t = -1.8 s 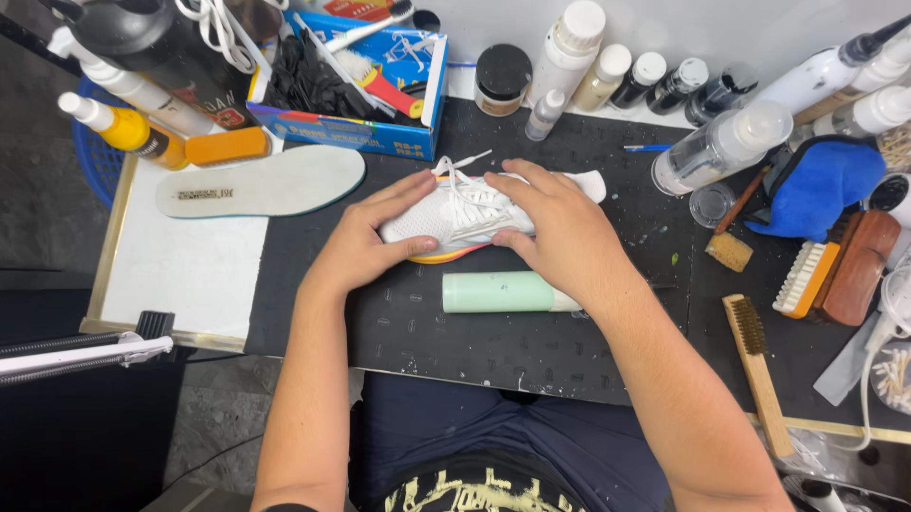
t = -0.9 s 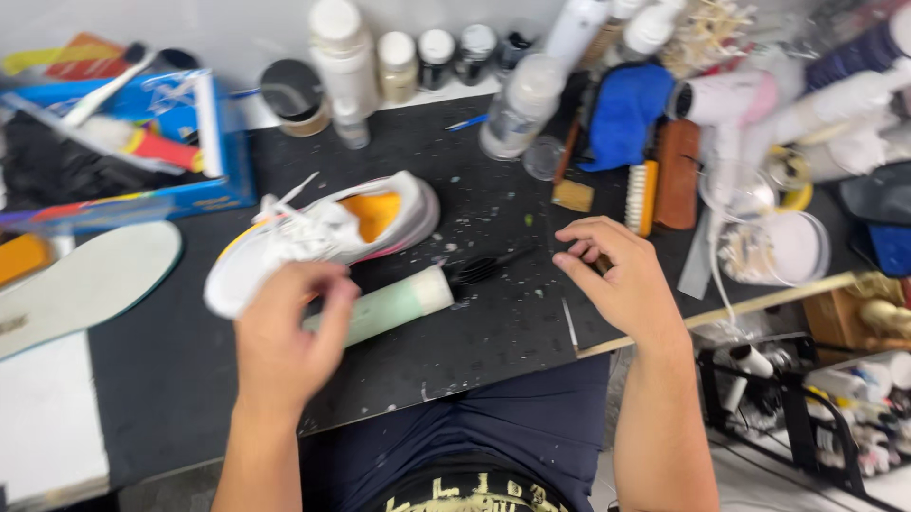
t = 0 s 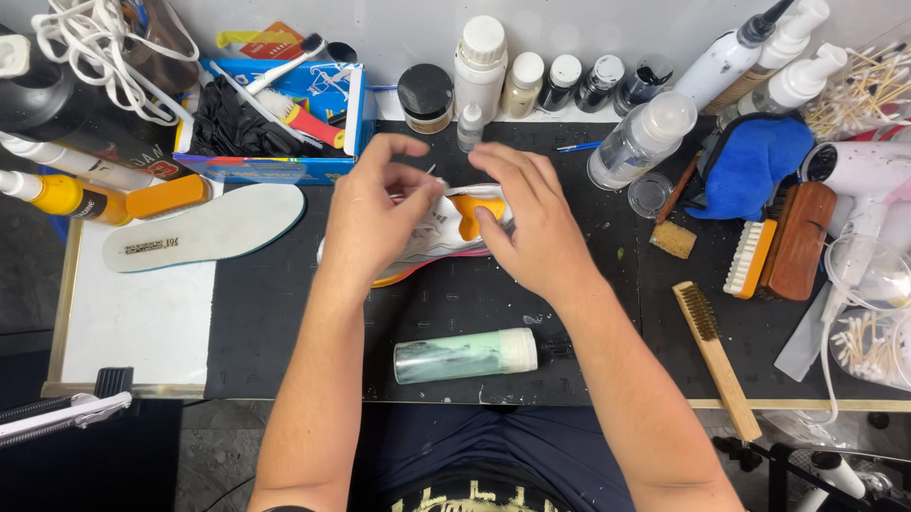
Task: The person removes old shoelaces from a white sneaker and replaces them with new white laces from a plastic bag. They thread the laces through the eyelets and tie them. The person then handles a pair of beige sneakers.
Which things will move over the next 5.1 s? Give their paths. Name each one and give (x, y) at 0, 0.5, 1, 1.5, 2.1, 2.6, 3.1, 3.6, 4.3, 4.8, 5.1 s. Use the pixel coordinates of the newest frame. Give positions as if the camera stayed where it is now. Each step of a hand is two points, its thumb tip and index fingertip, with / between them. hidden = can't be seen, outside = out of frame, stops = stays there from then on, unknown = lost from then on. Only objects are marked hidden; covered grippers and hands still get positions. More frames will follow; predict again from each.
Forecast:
white sneaker with orange and pink sole: (444, 228) (456, 228) (463, 231) (458, 233) (437, 235) (451, 229) (478, 222) (441, 225) stops
white shoelace: (431, 185) (496, 187) (552, 203) (478, 215) (441, 200) (503, 223) (467, 221) (427, 219) stops
left hand: (433, 186)/(419, 154) (441, 193)/(449, 176) (473, 196)/(470, 184) (464, 220)/(460, 210) (433, 202)/(444, 169) (499, 218)/(501, 206) (492, 229)/(502, 211) (512, 311)/(521, 296) (502, 310)/(508, 298) (502, 318)/(508, 306) (497, 316)/(501, 304)
right hand: (481, 214)/(476, 156) (522, 198)/(519, 171) (646, 225)/(644, 208) (486, 215)/(479, 205) (469, 260)/(468, 242) (513, 252)/(510, 227) outside (873, 239)/(900, 249) outside outside outside

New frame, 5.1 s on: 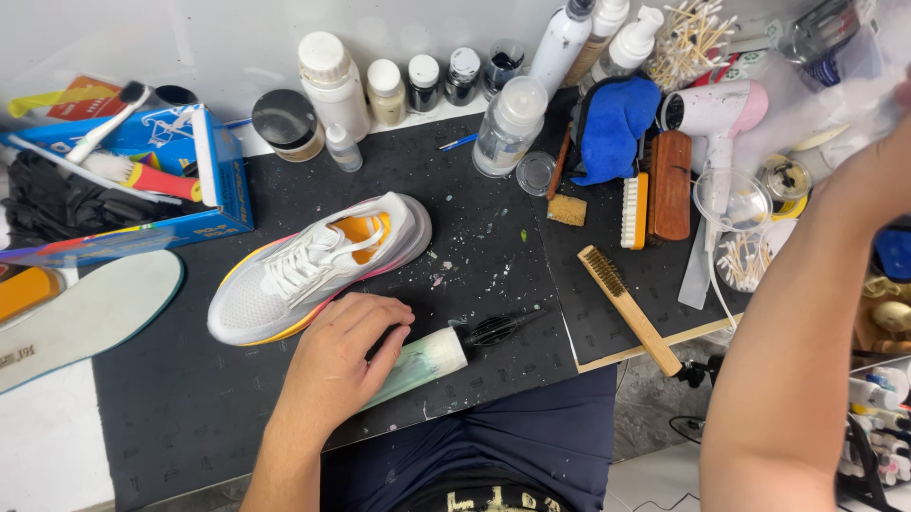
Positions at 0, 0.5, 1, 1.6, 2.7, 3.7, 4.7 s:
white sneaker with orange and pink sole: (317, 267) (309, 266) (227, 330) (229, 354) stops
mint green hand air pump: (430, 357) (430, 357) (430, 357) (430, 357) (447, 354) (480, 407) (468, 428)
clear inflatable plastic bag: (847, 121) (560, 181) (458, 312) (449, 229) (404, 225) (440, 310) (465, 287)
left hand: (403, 336)/(403, 323) (326, 310)/(270, 216) (263, 373)/(174, 302) (407, 283)/(411, 269) (407, 270)/(408, 258) (421, 302)/(411, 267) (434, 321)/(424, 314)
right hand: (890, 82)/(884, 77) (623, 214)/(642, 216) (488, 262)/(489, 249) (488, 238)/(511, 162) (591, 247)/(563, 252) (455, 292)/(457, 296) (467, 304)/(462, 298)

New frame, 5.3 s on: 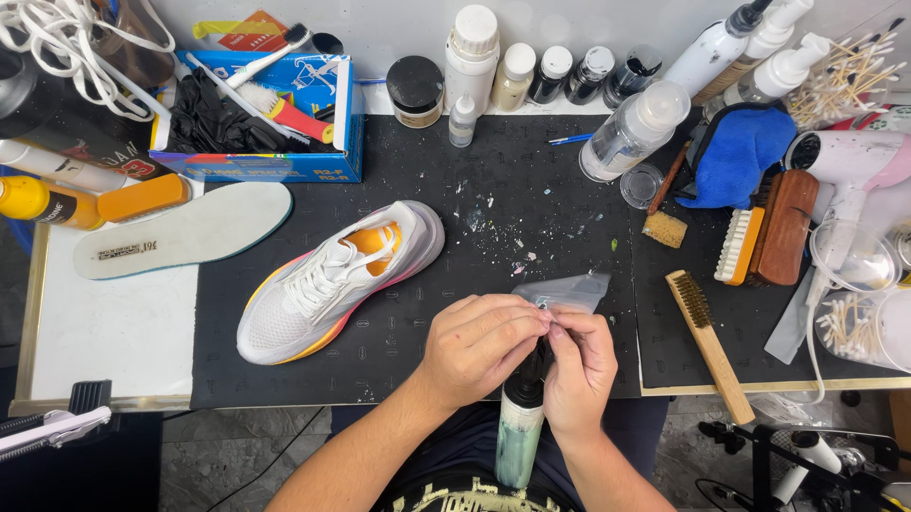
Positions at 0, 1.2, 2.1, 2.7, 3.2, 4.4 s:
mint green hand air pump: (520, 424) (524, 417) (526, 421) (528, 424) (546, 387) (486, 324)
clear inflatable plastic bag: (564, 293) (568, 274) (562, 286) (568, 292) (638, 259) (795, 257)
left hand: (543, 336)/(540, 326) (536, 305)/(524, 256) (552, 333)/(534, 265) (550, 349)/(545, 285) (571, 438)/(519, 309) (476, 363)/(468, 304)
right hand: (556, 327)/(555, 321) (565, 319)/(563, 313) (573, 320)/(571, 316) (567, 329)/(568, 326) (616, 267)/(593, 301) (772, 217)/(732, 269)

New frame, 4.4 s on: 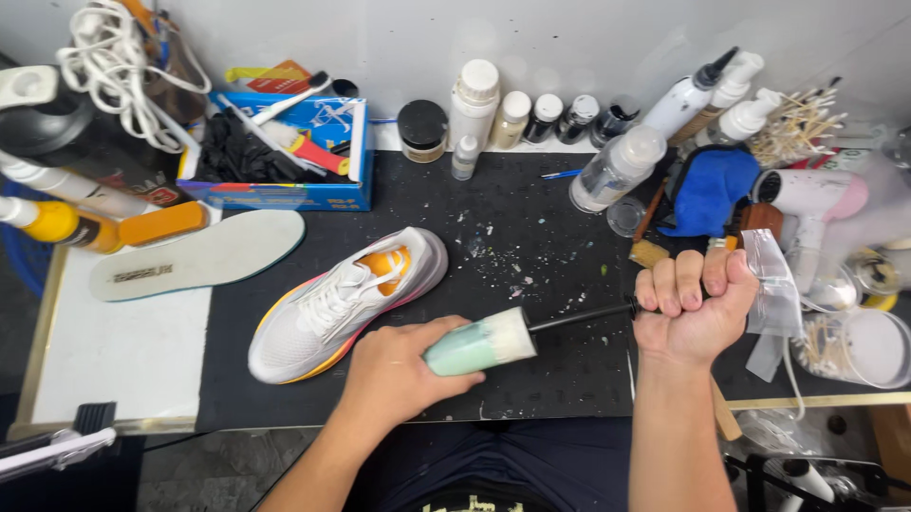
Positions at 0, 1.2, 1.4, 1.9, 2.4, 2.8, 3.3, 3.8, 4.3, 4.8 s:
white sneaker with orange and pink sole: (346, 303) (346, 303) (346, 303) (346, 303) (346, 303) (346, 303) (346, 303) (346, 303) (346, 303) (362, 291)
mint green hand air pump: (488, 343) (497, 339) (512, 337) (512, 338) (503, 340) (525, 345) (473, 344) (515, 293) (558, 245) (586, 236)
clear inflatable plastic bag: (769, 284) (772, 295) (698, 305) (688, 305) (729, 309) (669, 299) (688, 304) (818, 327) (701, 279) (696, 289)
left hand: (478, 381)/(470, 325) (488, 383)/(476, 323) (504, 374)/(490, 322) (507, 377)/(492, 324) (499, 383)/(483, 319) (558, 366)/(549, 308) (552, 347)/(539, 322) (591, 328)/(595, 313) (594, 340)/(612, 301) (372, 337)/(323, 263)
right hand: (747, 248)/(713, 295) (729, 268)/(698, 303) (628, 281)/(608, 312) (636, 287)/(615, 318) (663, 284)/(641, 316) (617, 289)/(584, 301) (737, 312)/(692, 270) (849, 341)/(814, 307) (716, 310)/(725, 271) (720, 313)/(715, 279)

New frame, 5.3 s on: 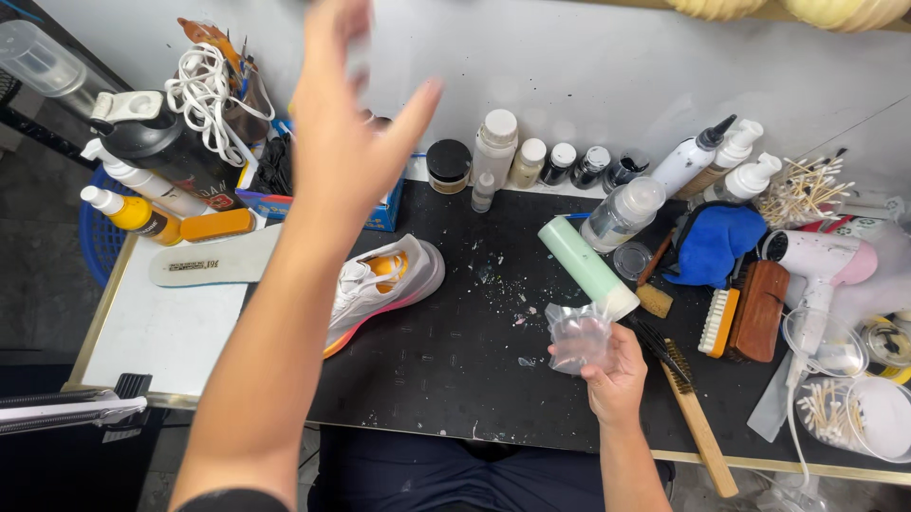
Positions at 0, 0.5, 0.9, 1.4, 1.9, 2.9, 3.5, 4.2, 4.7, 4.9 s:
white sneaker with orange and pink sole: hidden outside (520, 309) (489, 322) (493, 328) (500, 352) (486, 345) (493, 313) (492, 335) (495, 300)
clear inflatable plastic bag: (579, 338) (608, 355) (644, 357) (599, 306) (603, 382) (615, 287) (580, 304) (564, 300) stops
white shoelace: hidden hidden (532, 390) (552, 338) (448, 253) (437, 318) (481, 345) (461, 265) (540, 283) (539, 297)
left hand: (426, 100)/(361, 32) (461, 23)/outside (558, 427)/(545, 421) (560, 416)/(556, 337) (541, 346)/(539, 321) (467, 374)/(471, 333) (502, 329)/(503, 316) (466, 257)/(457, 247) (535, 280)/(525, 262) (505, 272)/(475, 272)
right hand: (591, 370)/(598, 320) (618, 370)/(579, 329) (704, 380)/(607, 356) (638, 323)/(578, 321) (607, 466)/(580, 390) (607, 317)/(601, 288) (579, 340)/(621, 297) (518, 290)/(508, 267) (540, 310)/(514, 303) (609, 310)/(596, 309)

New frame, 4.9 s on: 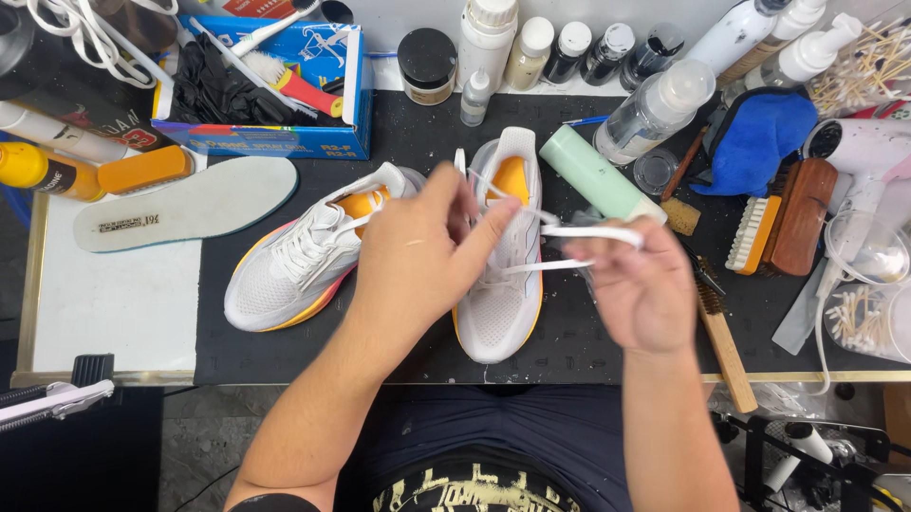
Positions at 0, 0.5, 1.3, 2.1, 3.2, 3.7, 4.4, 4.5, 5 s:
white shoelace: (555, 242) (549, 279) (401, 247) (463, 268) (456, 280) (460, 286) (503, 278) (527, 270) (614, 286)
left hand: (513, 214)/(474, 215) (425, 204)/(409, 160) (132, 122)/(96, 95) (438, 267)/(447, 233) (457, 281)/(450, 272) (465, 286)/(460, 276) (454, 296)/(485, 264) (453, 295)/(487, 267) (464, 292)/(499, 263)
right hand: (640, 252)/(623, 251) (784, 240)/(785, 231) (478, 279)/(491, 242) (487, 283)/(489, 268) (479, 298)/(487, 280) (484, 294)/(484, 280) (533, 276)/(536, 269) (604, 258)/(610, 257) (898, 270)/(883, 268)

